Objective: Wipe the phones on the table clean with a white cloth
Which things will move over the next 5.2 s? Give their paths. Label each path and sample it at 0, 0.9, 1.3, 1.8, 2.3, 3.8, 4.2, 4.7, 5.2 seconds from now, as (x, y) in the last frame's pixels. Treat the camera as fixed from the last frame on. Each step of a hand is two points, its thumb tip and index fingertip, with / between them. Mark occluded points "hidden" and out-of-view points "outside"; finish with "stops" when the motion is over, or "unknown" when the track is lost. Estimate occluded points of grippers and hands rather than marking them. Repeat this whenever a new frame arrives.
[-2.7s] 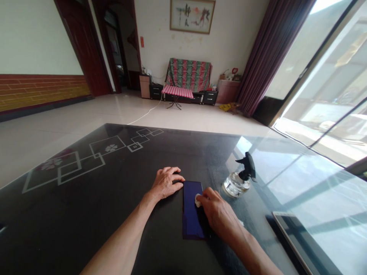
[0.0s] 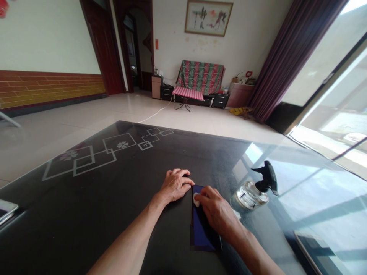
small wadded white cloth: (196, 200) (197, 236) (199, 216) (200, 187) (207, 190) (201, 238) (195, 237) (199, 247) (200, 244)
right hand: (203, 201)/(194, 201) (206, 239)/(195, 241) (208, 218)/(196, 217) (206, 189)/(197, 188) (213, 191)/(205, 190) (208, 241)/(200, 243) (201, 241)/(194, 244) (208, 249)/(201, 254) (211, 248)/(200, 251)

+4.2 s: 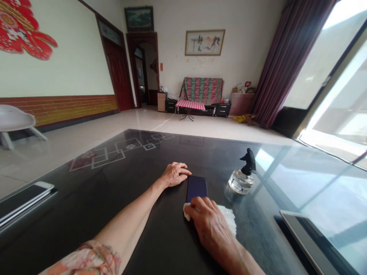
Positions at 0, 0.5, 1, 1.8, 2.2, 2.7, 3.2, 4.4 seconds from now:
small wadded white cloth: (187, 212) (190, 218) (192, 217) (194, 182) (193, 181) (195, 181) (193, 195) (192, 182)
right hand: (192, 214)/(187, 217) (197, 220)/(191, 224) (201, 220)/(192, 223) (200, 183)/(192, 183) (199, 181)/(191, 182) (200, 182)/(192, 181) (200, 193)/(192, 198) (198, 182)/(190, 181)

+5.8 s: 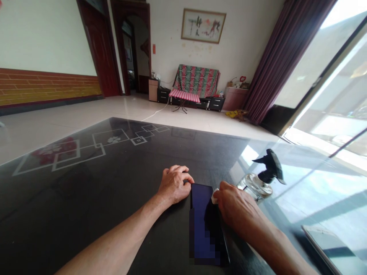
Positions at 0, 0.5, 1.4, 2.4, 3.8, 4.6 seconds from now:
small wadded white cloth: (215, 197) (220, 223) (206, 187) (196, 216) (198, 242) (203, 186)
right hand: (222, 198)/(218, 207) (232, 229)/(223, 238) (211, 188)/(209, 195) (203, 220)/(201, 227) (207, 244)/(199, 250) (209, 188)/(202, 191)

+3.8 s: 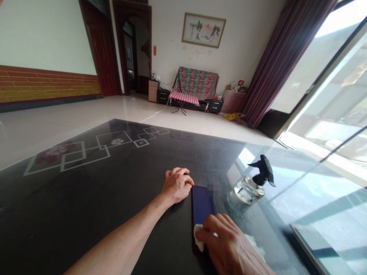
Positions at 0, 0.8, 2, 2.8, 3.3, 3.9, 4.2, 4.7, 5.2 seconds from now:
small wadded white cloth: (198, 238) (203, 187) (214, 207) (205, 207) (201, 207) (196, 203) (195, 188) (196, 225) (197, 221)
right hand: (207, 239)/(200, 244) (208, 190)/(202, 191) (221, 213)/(213, 216) (209, 210)/(204, 213) (205, 210)/(201, 214) (203, 206)/(197, 210) (200, 190)/(193, 190) (201, 229)/(197, 234) (204, 225)/(197, 228)

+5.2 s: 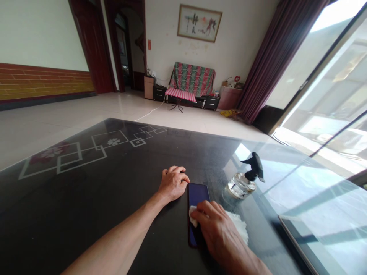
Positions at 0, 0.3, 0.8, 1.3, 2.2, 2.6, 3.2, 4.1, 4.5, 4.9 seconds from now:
small wadded white cloth: (193, 216) (192, 188) (201, 185) (205, 190) (207, 217) (207, 234) (196, 230) (197, 186) (199, 228) (194, 194)
right hand: (200, 219)/(193, 222) (198, 191)/(191, 190) (207, 187)/(201, 189) (212, 194)/(204, 193) (215, 222)/(207, 226) (213, 241)/(206, 244) (200, 234)/(194, 236) (203, 188)/(195, 189) (206, 229)/(199, 231) (200, 196)/(193, 198)

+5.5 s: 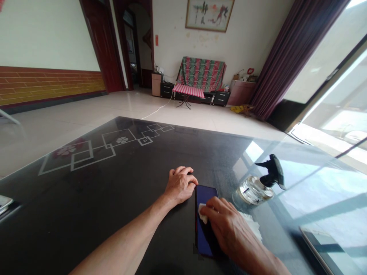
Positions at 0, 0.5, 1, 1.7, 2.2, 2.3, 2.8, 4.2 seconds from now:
small wadded white cloth: (202, 213) (205, 189) (210, 189) (217, 194) (215, 230) (214, 244) (204, 192) (204, 220)
right hand: (211, 216)/(201, 219) (211, 191)/(203, 189) (215, 192)/(206, 188) (222, 197)/(214, 195) (225, 234)/(224, 244) (225, 242)/(222, 253) (208, 195)/(201, 193) (211, 222)/(200, 227)

